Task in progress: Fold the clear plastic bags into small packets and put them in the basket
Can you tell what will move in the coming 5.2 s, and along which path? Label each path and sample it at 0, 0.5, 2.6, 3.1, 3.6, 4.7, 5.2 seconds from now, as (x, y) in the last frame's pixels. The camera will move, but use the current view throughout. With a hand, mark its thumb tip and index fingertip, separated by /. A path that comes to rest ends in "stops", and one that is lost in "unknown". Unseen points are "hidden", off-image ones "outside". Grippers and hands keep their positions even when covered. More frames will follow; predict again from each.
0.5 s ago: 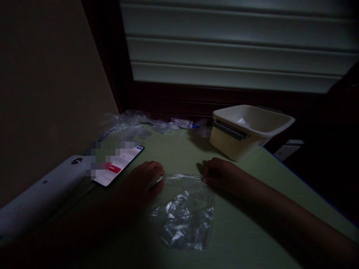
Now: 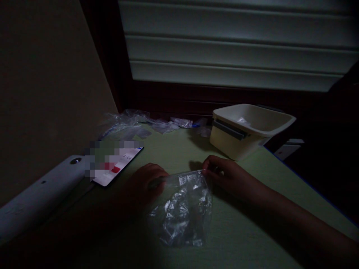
clear plastic bag: (181, 208) (180, 207) hidden (187, 201) stops
right hand: (203, 170)/(204, 176) (199, 184)/(201, 182) (218, 196)/(199, 179) (195, 240)/(178, 195) (195, 247)/(176, 196) (209, 188)/(200, 176) (212, 194)/(210, 186)

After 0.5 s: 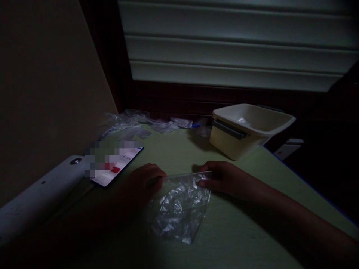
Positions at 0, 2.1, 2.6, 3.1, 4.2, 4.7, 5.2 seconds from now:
clear plastic bag: (179, 207) hidden (187, 201) stops
right hand: (198, 184)/(201, 182) (218, 196)/(199, 179) (195, 240)/(178, 195) (195, 247)/(176, 196) (209, 188)/(200, 176) (212, 194)/(210, 186) (210, 197)/(200, 180)

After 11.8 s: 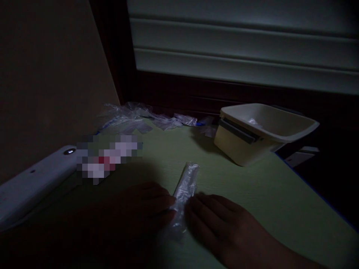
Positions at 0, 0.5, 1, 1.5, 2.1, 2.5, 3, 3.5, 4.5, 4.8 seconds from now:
clear plastic bag: (183, 200) (182, 203) (180, 209) (180, 209) (182, 194) (177, 195) (174, 194) (175, 193) (180, 200) (174, 210)
left hand: (167, 227)/(176, 222) (167, 217)/(176, 213) (170, 213)/(175, 215) (173, 219)/(169, 224) (175, 210)/(172, 220) (170, 203)/(163, 215) (171, 200)/(171, 199) (169, 204)/(172, 200) (166, 204)/(177, 204) (167, 198)/(174, 204)
right hand: (196, 222)/(186, 219) (200, 212)/(191, 218) (197, 215)/(192, 226) (185, 232)/(183, 229) (189, 214)/(185, 215) (192, 219)/(186, 221) (184, 224)/(175, 224) (199, 215)/(179, 206) (194, 212)/(190, 224) (182, 245)/(178, 212)

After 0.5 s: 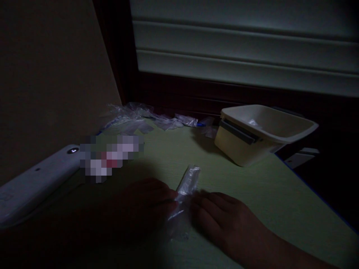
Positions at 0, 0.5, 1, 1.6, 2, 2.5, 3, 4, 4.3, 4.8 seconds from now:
clear plastic bag: (183, 202) (181, 208) (181, 208) (183, 194) (178, 193) (175, 193) (176, 192) (181, 199) (176, 209) (185, 206)
left hand: (168, 215)/(177, 212) (171, 211)/(176, 214) (174, 217)/(171, 222) (176, 208)/(173, 218) (172, 201)/(164, 213) (173, 199)/(173, 198) (171, 202)/(173, 199) (167, 202)/(178, 203) (168, 196)/(175, 203) (168, 199)/(177, 201)
right hand: (200, 210)/(191, 217) (198, 213)/(193, 224) (186, 229)/(184, 227) (190, 213)/(186, 213) (193, 217)/(187, 220) (185, 222)/(176, 222) (200, 213)/(180, 204) (195, 210)/(191, 222) (184, 241)/(180, 210) (190, 220)/(181, 201)

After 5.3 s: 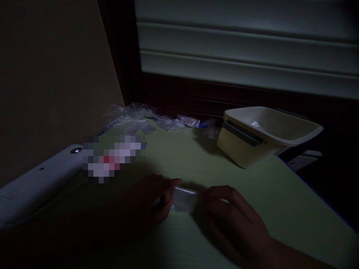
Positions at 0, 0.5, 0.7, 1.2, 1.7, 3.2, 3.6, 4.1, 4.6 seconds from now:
clear plastic bag: (185, 200) (180, 196) (180, 195) (180, 196) (181, 202) (183, 215) (185, 216) (184, 209) (187, 210)
left hand: (168, 202)/(183, 183) (167, 200)/(179, 198) (168, 205)/(177, 199) (172, 205)/(181, 196) (175, 203)/(181, 210) (174, 214)/(181, 200) (173, 226)/(182, 198) (170, 206)/(184, 193) (174, 211)/(185, 191)
right hand: (207, 212)/(197, 207) (192, 216)/(176, 206) (191, 217)/(177, 208) (193, 210)/(178, 201) (191, 220)/(183, 218) (201, 218)/(198, 224) (202, 213)/(200, 224) (205, 216)/(190, 201) (199, 209)/(193, 212)

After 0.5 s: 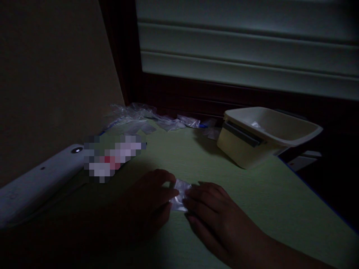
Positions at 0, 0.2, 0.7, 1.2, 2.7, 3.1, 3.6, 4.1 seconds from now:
clear plastic bag: (180, 196) (180, 195) (180, 196) (182, 202) (183, 214) (185, 215) (184, 208) (187, 210)
left hand: (168, 200)/(179, 198) (169, 205)/(177, 199) (172, 205)/(181, 195) (175, 203)/(181, 210) (174, 214)/(181, 200) (173, 226)/(182, 197) (170, 206)/(184, 193) (174, 211)/(185, 191)
right hand: (192, 216)/(177, 206) (191, 216)/(177, 208) (193, 209)/(178, 201) (191, 220)/(183, 217) (201, 218)/(198, 224) (202, 213)/(199, 223) (205, 216)/(190, 201) (199, 209)/(193, 212)

